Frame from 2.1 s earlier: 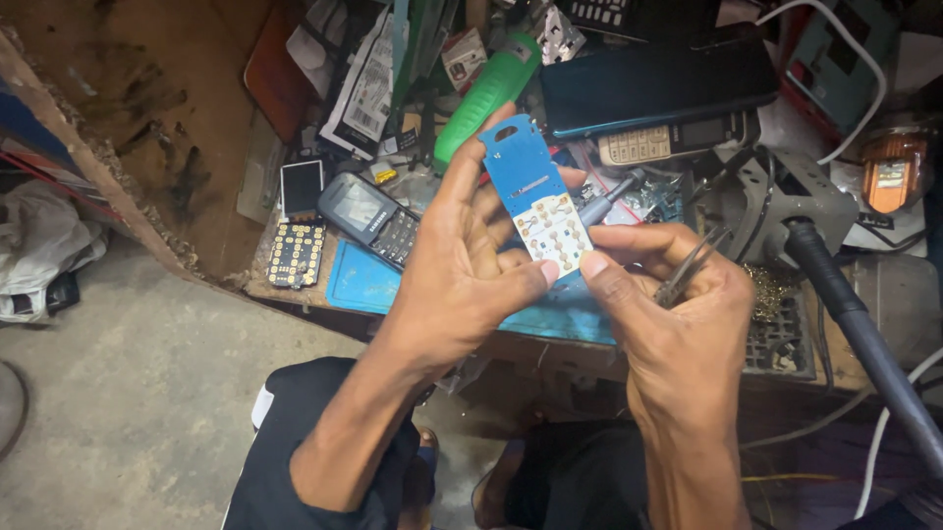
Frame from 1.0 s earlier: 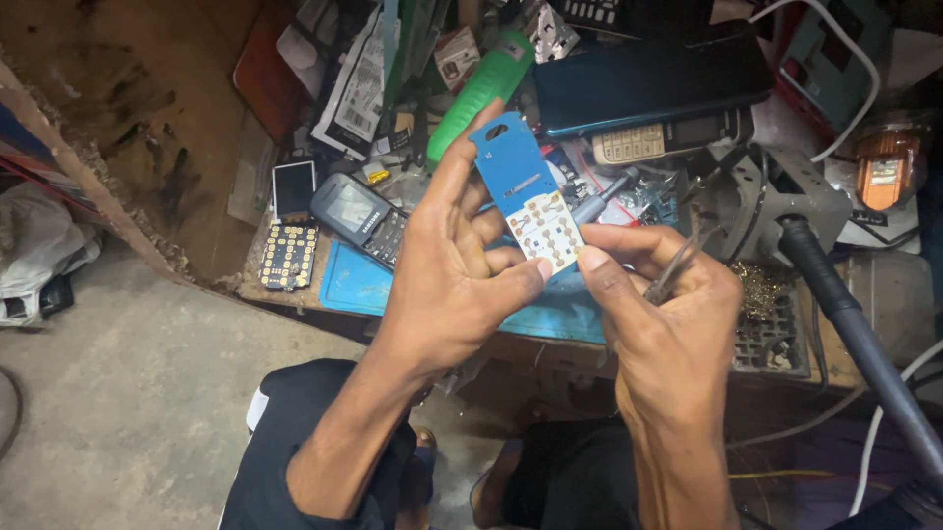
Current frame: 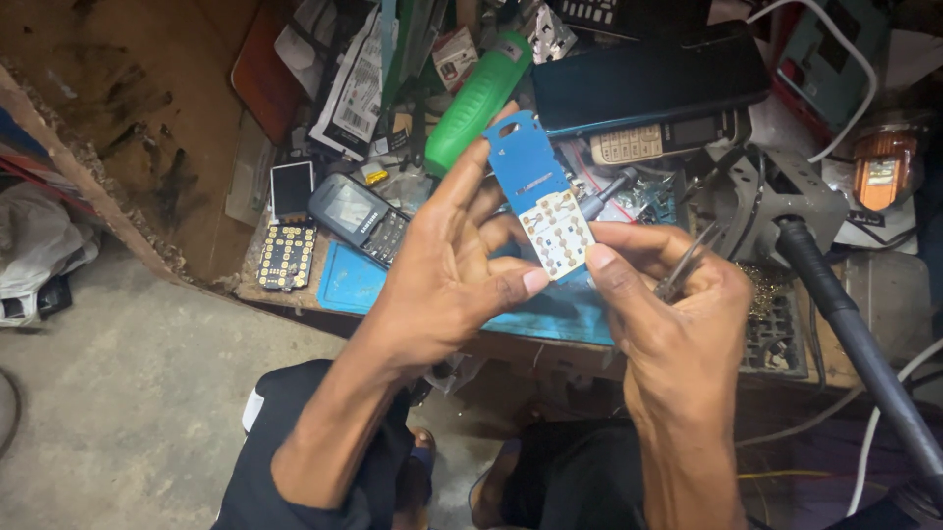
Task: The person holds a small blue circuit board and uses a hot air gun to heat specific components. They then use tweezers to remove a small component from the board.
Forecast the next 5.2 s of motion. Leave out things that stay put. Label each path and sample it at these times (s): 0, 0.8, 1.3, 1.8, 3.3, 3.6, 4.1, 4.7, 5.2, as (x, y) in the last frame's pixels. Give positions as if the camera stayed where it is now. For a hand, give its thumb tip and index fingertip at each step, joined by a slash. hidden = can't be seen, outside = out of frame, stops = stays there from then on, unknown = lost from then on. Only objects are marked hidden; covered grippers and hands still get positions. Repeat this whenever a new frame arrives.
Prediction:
small blue circuit board with white keypad: (539, 194) (507, 200) (491, 247) (504, 358) (460, 311) (459, 307) (460, 305) (467, 301) (470, 300)
metal tweezers: (682, 268) (671, 260) (657, 276) (597, 296) (592, 267) (605, 243) (572, 233) (543, 124) (540, 107)
left hand: (550, 280)/(513, 115) (490, 221)/(493, 116) (453, 248)/(490, 185) (465, 363)/(515, 317) (419, 348)/(442, 315) (431, 351)/(428, 323) (448, 369)/(426, 321) (456, 359)/(433, 321) (458, 354)/(438, 315)
right hand: (592, 259)/(598, 234) (613, 245)/(593, 218) (672, 218)/(636, 177) (546, 286)/(532, 287) (574, 261)/(591, 195) (597, 246)/(610, 199) (565, 255)/(559, 226) (569, 139)/(555, 89) (569, 117)/(574, 93)

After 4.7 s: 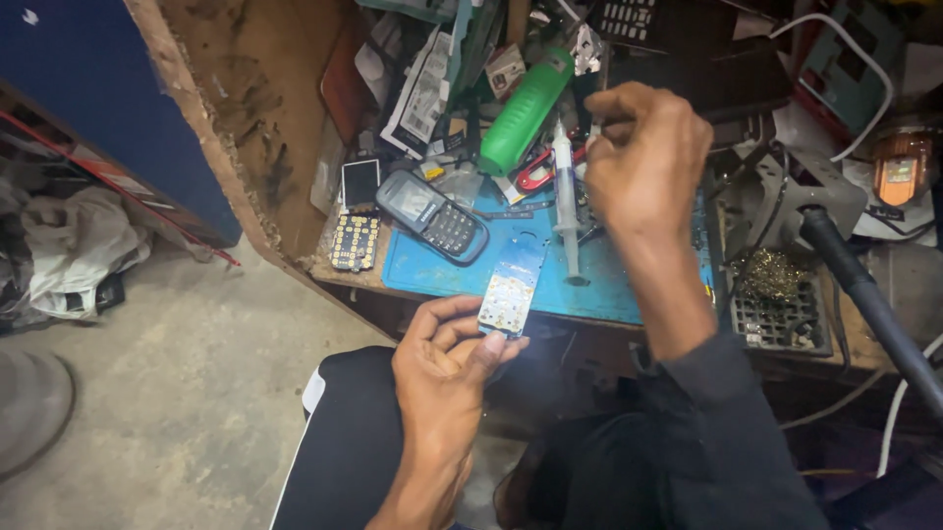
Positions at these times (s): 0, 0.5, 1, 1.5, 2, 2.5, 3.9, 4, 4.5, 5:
dark gray soldering iron: (863, 294) (863, 294) (863, 294) (863, 294) (896, 300) (802, 370) (670, 301) (679, 300) (689, 298) (688, 288)
left hand: (504, 335)/(480, 303) (507, 331)/(485, 297) (526, 343)/(482, 289) (526, 328)/(474, 280) (547, 340)/(486, 282) (496, 303)/(469, 283) (540, 318)/(487, 284) (540, 320)/(494, 285) stops
right hand: (610, 138)/(600, 93) (616, 116)/(623, 94) (653, 334)/(639, 291) (824, 337)/(916, 285) (901, 269)/(899, 230) (775, 350)/(822, 323) (595, 271)/(609, 259) (607, 266)/(619, 253) (608, 267)/(614, 250) (603, 264)/(610, 262)

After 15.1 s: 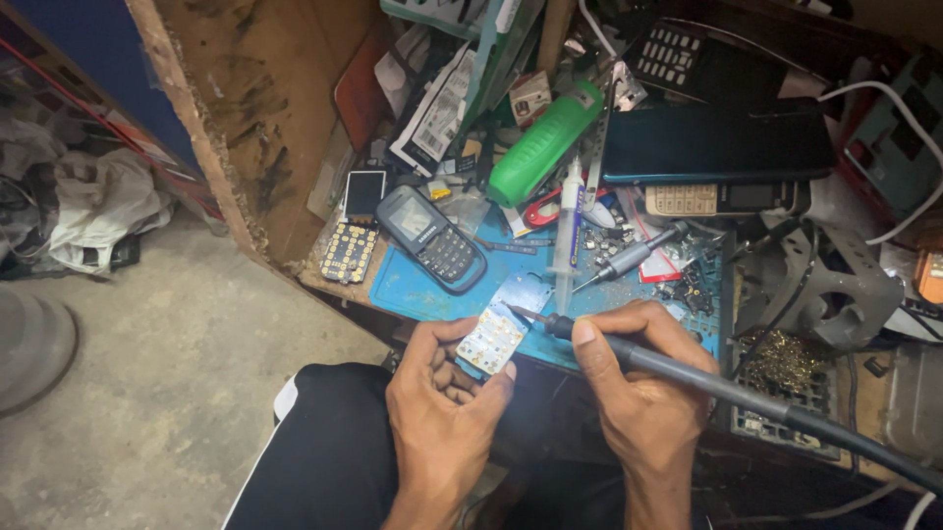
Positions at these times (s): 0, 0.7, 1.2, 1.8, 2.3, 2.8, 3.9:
right hand: (580, 327)/(592, 328) (579, 326)/(591, 327) (575, 326)/(585, 324) (570, 328)/(578, 324) (567, 329)/(574, 322) (570, 324)/(580, 319) (575, 327)/(585, 327)

